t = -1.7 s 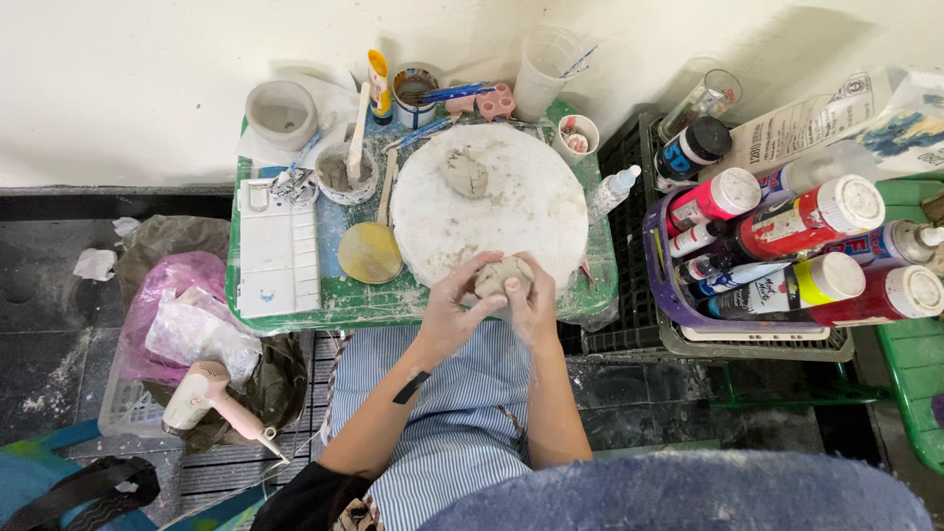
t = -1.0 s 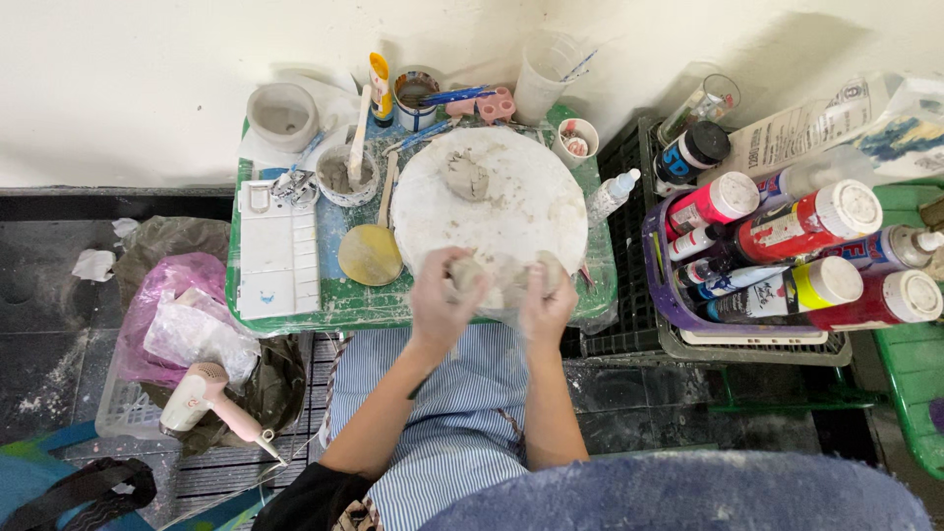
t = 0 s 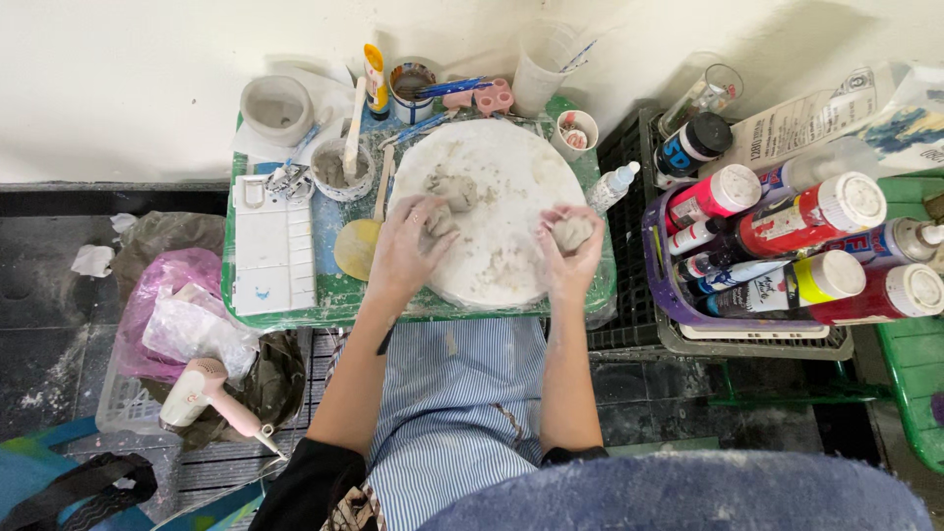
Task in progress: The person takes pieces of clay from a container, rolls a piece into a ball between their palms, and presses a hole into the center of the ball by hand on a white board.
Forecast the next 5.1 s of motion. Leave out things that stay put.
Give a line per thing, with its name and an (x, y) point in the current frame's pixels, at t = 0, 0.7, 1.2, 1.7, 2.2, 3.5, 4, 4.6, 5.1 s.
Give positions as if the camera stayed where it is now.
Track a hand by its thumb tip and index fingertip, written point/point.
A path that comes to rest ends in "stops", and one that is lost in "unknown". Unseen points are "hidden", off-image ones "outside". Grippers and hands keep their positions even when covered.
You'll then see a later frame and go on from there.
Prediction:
grey clay ball: (571, 232) (495, 261) (491, 265) (376, 267) (410, 267) (392, 242) (442, 275) (444, 268) (554, 283)
left hand: (454, 239)/(440, 200) (469, 262)/(479, 238) (463, 266)/(470, 258) (351, 238)/(365, 271) (399, 237)/(410, 255) (413, 223)/(403, 204) (433, 241)/(447, 248) (414, 249)/(449, 254) (483, 288)/(494, 263)
right hand: (545, 232)/(566, 217) (470, 266)/(493, 235) (507, 225)/(502, 211) (503, 254)/(507, 233) (499, 253)/(497, 232) (506, 260)/(513, 245) (455, 312)/(472, 262) (509, 294)/(506, 253) (602, 257)/(566, 284)

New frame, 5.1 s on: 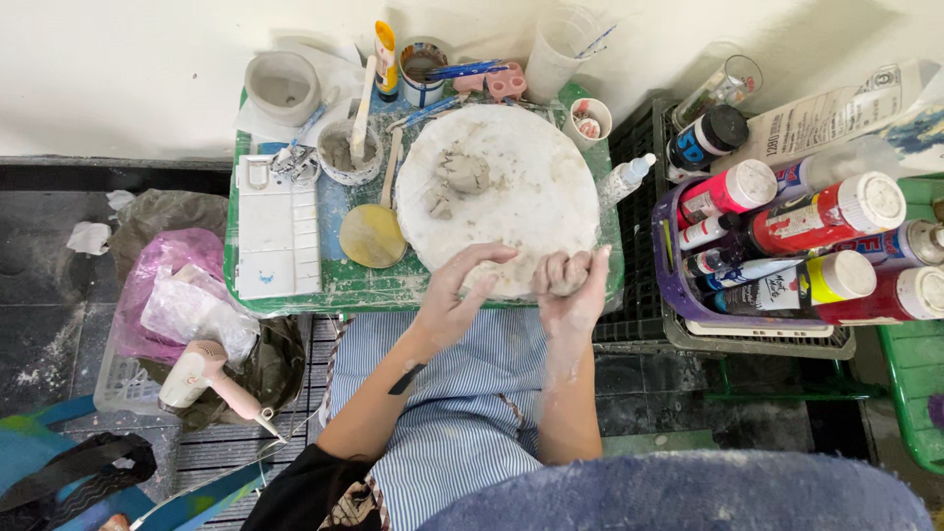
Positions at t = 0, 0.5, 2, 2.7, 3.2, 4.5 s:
grey clay ball: (563, 276) (484, 279) (450, 285) (484, 282) (491, 276) (422, 231)
left hand: (493, 279)/(506, 254) (467, 257)/(490, 201) (369, 245)/(431, 155) (464, 228)/(516, 211) (462, 231)/(483, 222) (415, 233)/(421, 210)
right hand: (614, 251)/(577, 277) (503, 286)/(502, 243) (440, 340)/(432, 284) (548, 299)/(558, 229) (482, 284)/(495, 254) (494, 228)/(497, 207)

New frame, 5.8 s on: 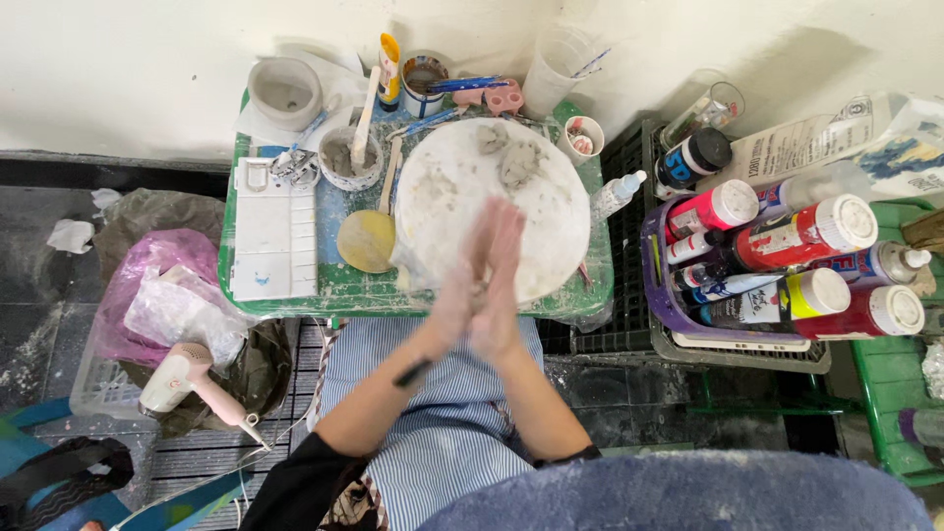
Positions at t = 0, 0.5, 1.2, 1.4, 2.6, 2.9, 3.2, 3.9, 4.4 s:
grey clay ball: (481, 274) (509, 310) (517, 307) (519, 307) (531, 254) (541, 258) (546, 270) (540, 270) (530, 243)
left hand: (466, 255)/(479, 199) (504, 310)/(518, 225) (496, 275)/(506, 195) (468, 303)/(517, 234) (432, 244)/(462, 220) (424, 244)/(448, 223) (425, 244)/(449, 225) (430, 245)/(455, 231) (441, 248)/(461, 236)
right hand: (483, 313)/(512, 222) (536, 317)/(572, 228) (479, 368)/(516, 263) (535, 304)/(574, 218) (572, 236)/(543, 241) (570, 230)/(546, 245) (600, 243)/(562, 267) (577, 227)/(557, 273) (544, 237)/(527, 226)

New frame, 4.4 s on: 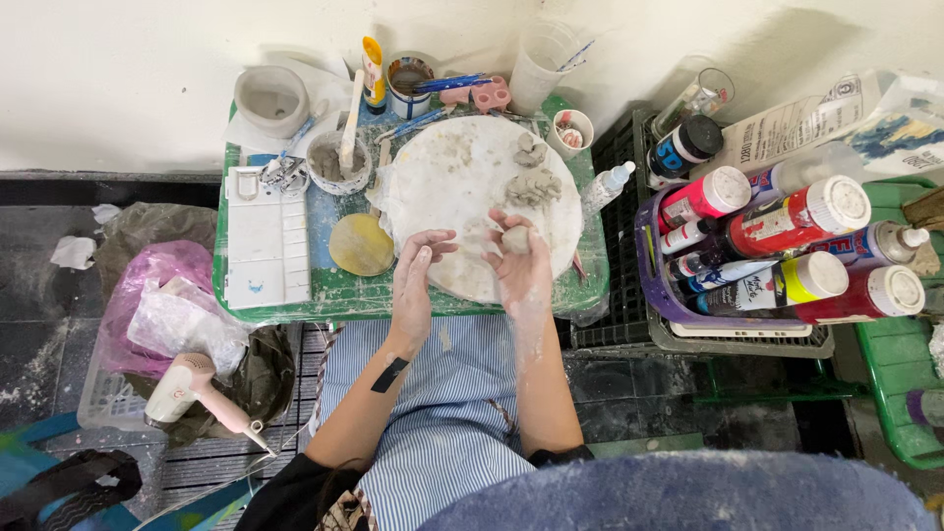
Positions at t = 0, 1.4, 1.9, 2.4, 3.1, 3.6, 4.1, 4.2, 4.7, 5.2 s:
grey clay ball: (516, 240) (532, 265) (518, 246) (526, 268) hidden hidden hidden hidden hidden hidden
left hand: (426, 250)/(446, 237) (429, 251)/(447, 239) (427, 251)/(447, 240) (429, 253)/(448, 243) (462, 281)/(483, 222) (415, 243)/(448, 196) (350, 270)/(422, 171) (383, 336)/(437, 206) (403, 352)/(446, 224) (405, 265)/(459, 209)
right hand: (530, 234)/(513, 224) (582, 224)/(547, 256) (529, 231)/(520, 221) (556, 221)/(544, 261) (487, 311)/(489, 214) (423, 377)/(431, 255) (401, 398)/(404, 293) (414, 351)/(429, 218) (438, 393)/(466, 257) (452, 363)/(468, 238)

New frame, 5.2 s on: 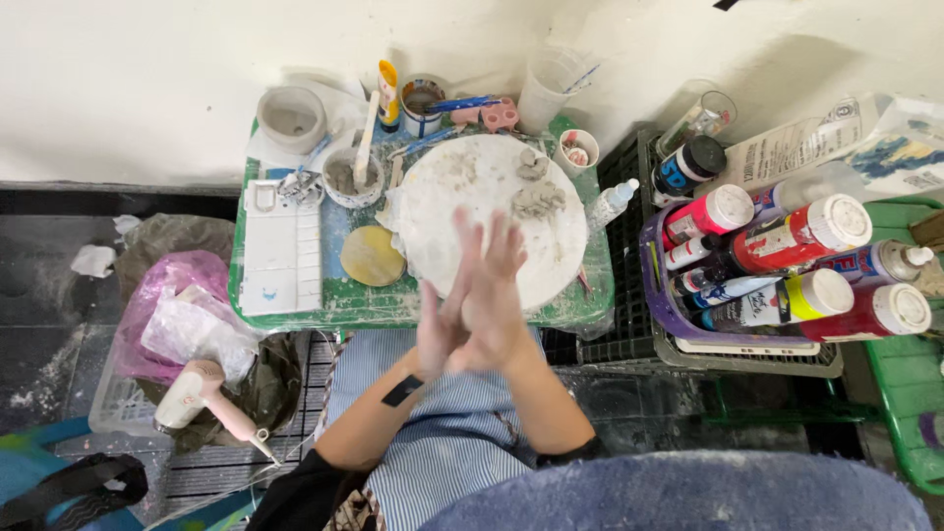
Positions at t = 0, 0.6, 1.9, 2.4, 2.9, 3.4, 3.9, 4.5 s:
grey clay ball: hidden (451, 301) (469, 306) (488, 327) (489, 324) (490, 322) hidden hidden
left hand: (413, 275)/(467, 221) (381, 298)/(448, 214) (426, 249)/(492, 225) (468, 287)/(481, 232) (499, 334)/(505, 251) (463, 281)/(464, 218) (476, 288)/(473, 257) (464, 265)/(463, 242)
right hand: (456, 371)/(475, 249) (452, 370)/(470, 256) (545, 312)/(551, 226) (508, 294)/(518, 249) (536, 314)/(517, 253) (517, 286)/(503, 247) (523, 219)/(507, 207) (488, 214)/(485, 180)

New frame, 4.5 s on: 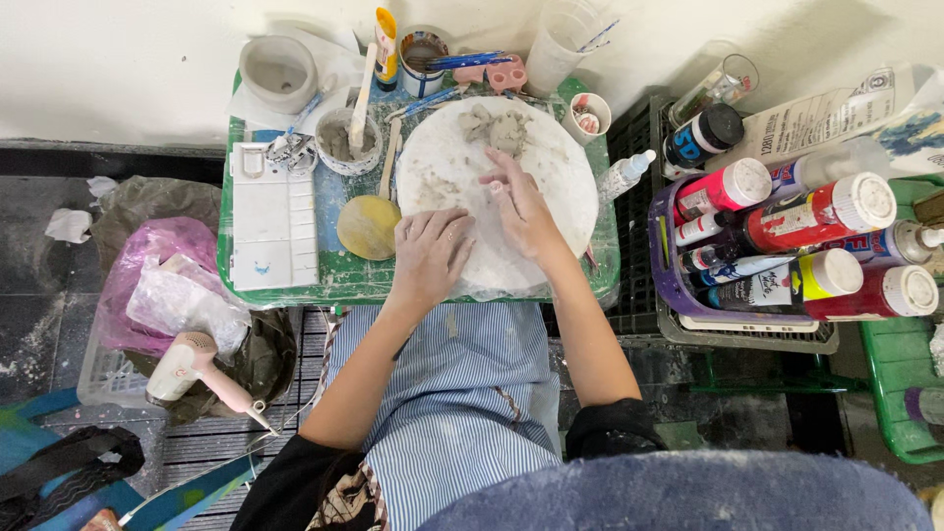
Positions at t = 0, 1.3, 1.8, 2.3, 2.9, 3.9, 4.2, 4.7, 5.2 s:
left hand: (470, 244)/(469, 219) (465, 245)/(460, 219) (463, 249)/(456, 220) (462, 251)/(458, 221) (518, 273)/(504, 217) (537, 188)/(557, 171) (539, 185)/(554, 175) (545, 186)/(548, 183) (557, 192)/(556, 179)
right hand: (496, 189)/(492, 152) (467, 186)/(469, 169) (464, 186)/(467, 170) (458, 186)/(468, 168) (576, 203)/(573, 199) (592, 224)/(592, 210) (592, 227)/(593, 219) (600, 227)/(601, 223) (589, 229)/(589, 228)

